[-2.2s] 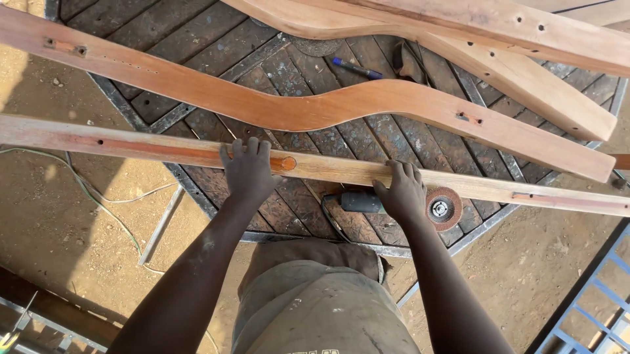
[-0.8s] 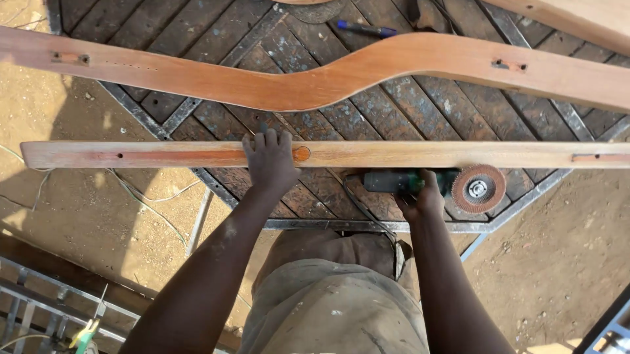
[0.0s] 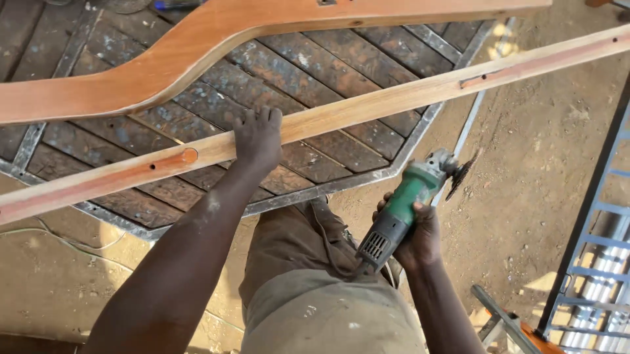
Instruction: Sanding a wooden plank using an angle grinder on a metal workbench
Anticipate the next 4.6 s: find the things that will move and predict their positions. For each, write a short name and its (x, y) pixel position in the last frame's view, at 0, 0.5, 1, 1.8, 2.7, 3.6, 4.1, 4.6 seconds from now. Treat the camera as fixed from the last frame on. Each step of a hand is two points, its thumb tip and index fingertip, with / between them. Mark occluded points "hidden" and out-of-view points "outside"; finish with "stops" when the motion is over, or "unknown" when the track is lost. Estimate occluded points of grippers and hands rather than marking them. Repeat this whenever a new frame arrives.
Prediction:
long straight wooden plank: (258, 136) (322, 150) (314, 160) (314, 160) (314, 160) (314, 160) (303, 158) (291, 161)
green angle grinder: (411, 200) (477, 228) (449, 202) outside outside outside outside outside
left hand: (275, 146)/(276, 122) (320, 169)/(314, 140) (409, 242)/(376, 210) (161, 339)/(180, 273) outside/(144, 310) outside/(6, 305) outside outside
right hand: (411, 207)/(393, 192) (462, 223)/(438, 205) (403, 185)/(407, 170) (200, 249)/(187, 224) (131, 266)/(142, 252) outside/(14, 288) outside outside

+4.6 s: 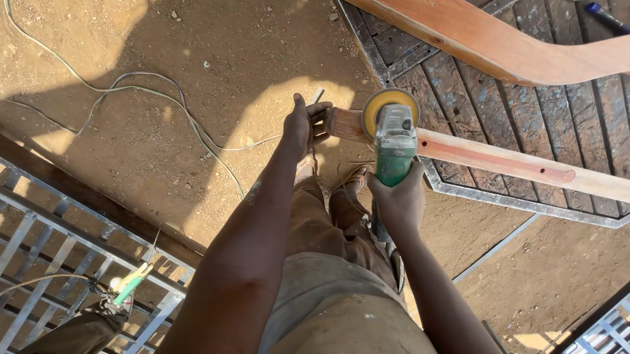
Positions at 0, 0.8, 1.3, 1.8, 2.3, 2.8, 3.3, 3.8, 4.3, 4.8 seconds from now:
green angle grinder: (394, 162) (454, 186) (394, 171) (421, 191) (476, 216) (378, 196) (451, 213) (442, 199) (378, 165) (482, 197)
right hand: (368, 175)/(402, 167) (429, 188)/(457, 197) (373, 186)/(404, 178) (392, 198)/(425, 198) (447, 218)/(476, 224) (368, 221)/(394, 206) (423, 215)/(454, 221) (416, 206)/(448, 205) (363, 190)/(395, 173) (454, 196)/(488, 206)

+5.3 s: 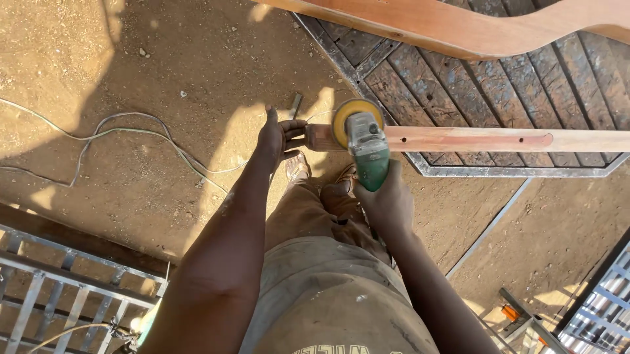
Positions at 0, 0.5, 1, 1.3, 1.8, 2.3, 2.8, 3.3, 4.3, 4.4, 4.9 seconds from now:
long straight wooden plank: (593, 141) (587, 142) (593, 141) (594, 141) (605, 143) (614, 145) (607, 145) (604, 148) (615, 149) stops
green angle grinder: (370, 162) (372, 171) (361, 174) (374, 163) (435, 171) (435, 169) (539, 175) (541, 175) (492, 176) (470, 174) (556, 201)
left hand: (265, 107)/(305, 123) (265, 108)/(306, 124) (265, 109)/(307, 124) (266, 111)/(307, 124) (306, 114)/(308, 124) (314, 114)/(307, 129) (333, 128)/(306, 132) (346, 132)/(316, 138) (339, 130)/(309, 137) (339, 129)/(307, 136) (336, 130)/(295, 132)
right hand: (357, 183)/(384, 167) (355, 192)/(384, 176) (348, 197)/(376, 176) (357, 182)/(386, 168) (410, 186)/(442, 179) (416, 190)/(443, 178) (518, 186)/(546, 181) (521, 191)/(544, 183) (478, 198)/(501, 182) (465, 200)/(484, 179) (533, 207)/(561, 207)

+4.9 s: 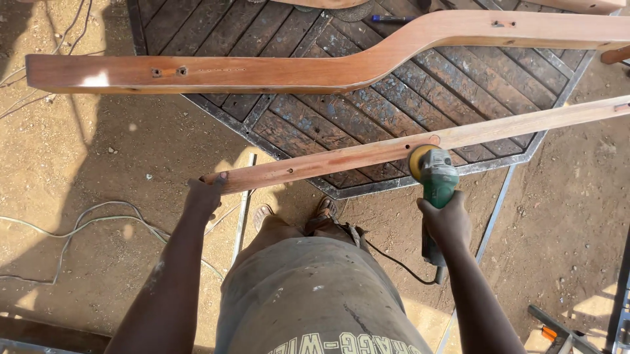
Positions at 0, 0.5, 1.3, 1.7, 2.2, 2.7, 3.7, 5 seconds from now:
long straight wooden plank: (480, 132) (482, 130) (485, 130) (481, 132) (484, 131) (485, 129) (455, 132) (434, 132)
green angle grinder: (438, 192) (334, 182) (357, 164) (444, 167) (384, 169) (457, 181) (399, 196) (224, 191)
left hand: (223, 173)/(194, 183) (252, 175)/(216, 171) (255, 180)/(220, 171) (254, 179)/(220, 171) (253, 180)/(218, 171) (253, 178)/(220, 170) (187, 168)/(203, 173) (157, 170)/(202, 177)
right hand: (416, 202)/(449, 196) (336, 212)/(353, 184) (354, 188)/(372, 169) (427, 180)/(454, 172) (377, 191)/(397, 168) (436, 192)/(465, 188) (379, 200)/(413, 198) (218, 218)/(244, 187)

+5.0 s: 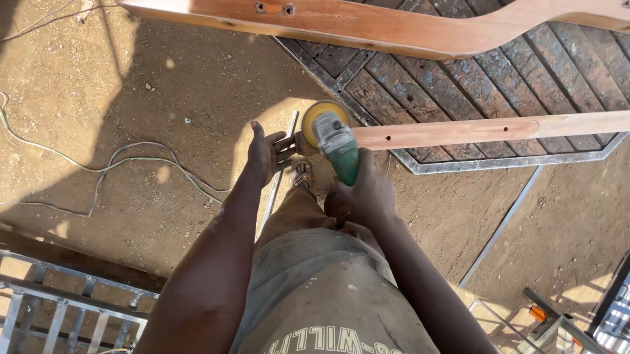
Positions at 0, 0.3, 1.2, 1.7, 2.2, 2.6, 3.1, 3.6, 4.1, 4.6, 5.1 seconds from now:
long straight wooden plank: (576, 124) (576, 123) (594, 121) (591, 122) (566, 123) (547, 123) (552, 126) (554, 125) (558, 125) (561, 124) (575, 121)
green angle grinder: (341, 155) (399, 155) (493, 168) (469, 153) outside (616, 130) outside (593, 149) outside (571, 152) (609, 155)
left hand: (251, 122)/(284, 134) (252, 123)/(285, 134) (328, 158)/(299, 124) (348, 156)/(333, 130) (432, 136)/(423, 118) (425, 138)/(417, 124) (431, 137)/(426, 126) (424, 140)/(418, 126) (432, 137)/(425, 123) (432, 136)/(428, 124) (442, 130)/(438, 122)
right hand: (334, 183)/(359, 154) (378, 173)/(411, 159) (470, 169)/(506, 174) (463, 179)/(484, 156) outside (607, 152)/(628, 132) outside (589, 172)/(604, 153) outside (567, 176)/(585, 148) (594, 171)/(617, 157)

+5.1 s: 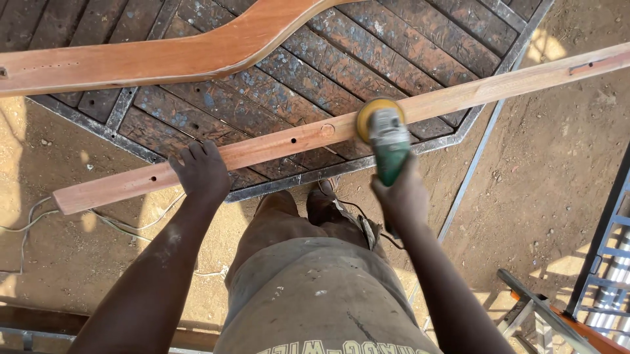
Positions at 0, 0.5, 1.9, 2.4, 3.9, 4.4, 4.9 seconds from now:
green angle grinder: (390, 157) (421, 151) (390, 152) (534, 129) (571, 123) (451, 128) (524, 114)
left hand: (217, 159)/(209, 152) (220, 168)/(209, 152) (217, 175)/(203, 151) stops
right hand: (374, 180)/(404, 156) (404, 174)/(437, 150) (394, 183)/(408, 150) (512, 138)/(542, 138) (551, 129)/(584, 125) (453, 155)/(468, 123) (504, 133)/(537, 121)

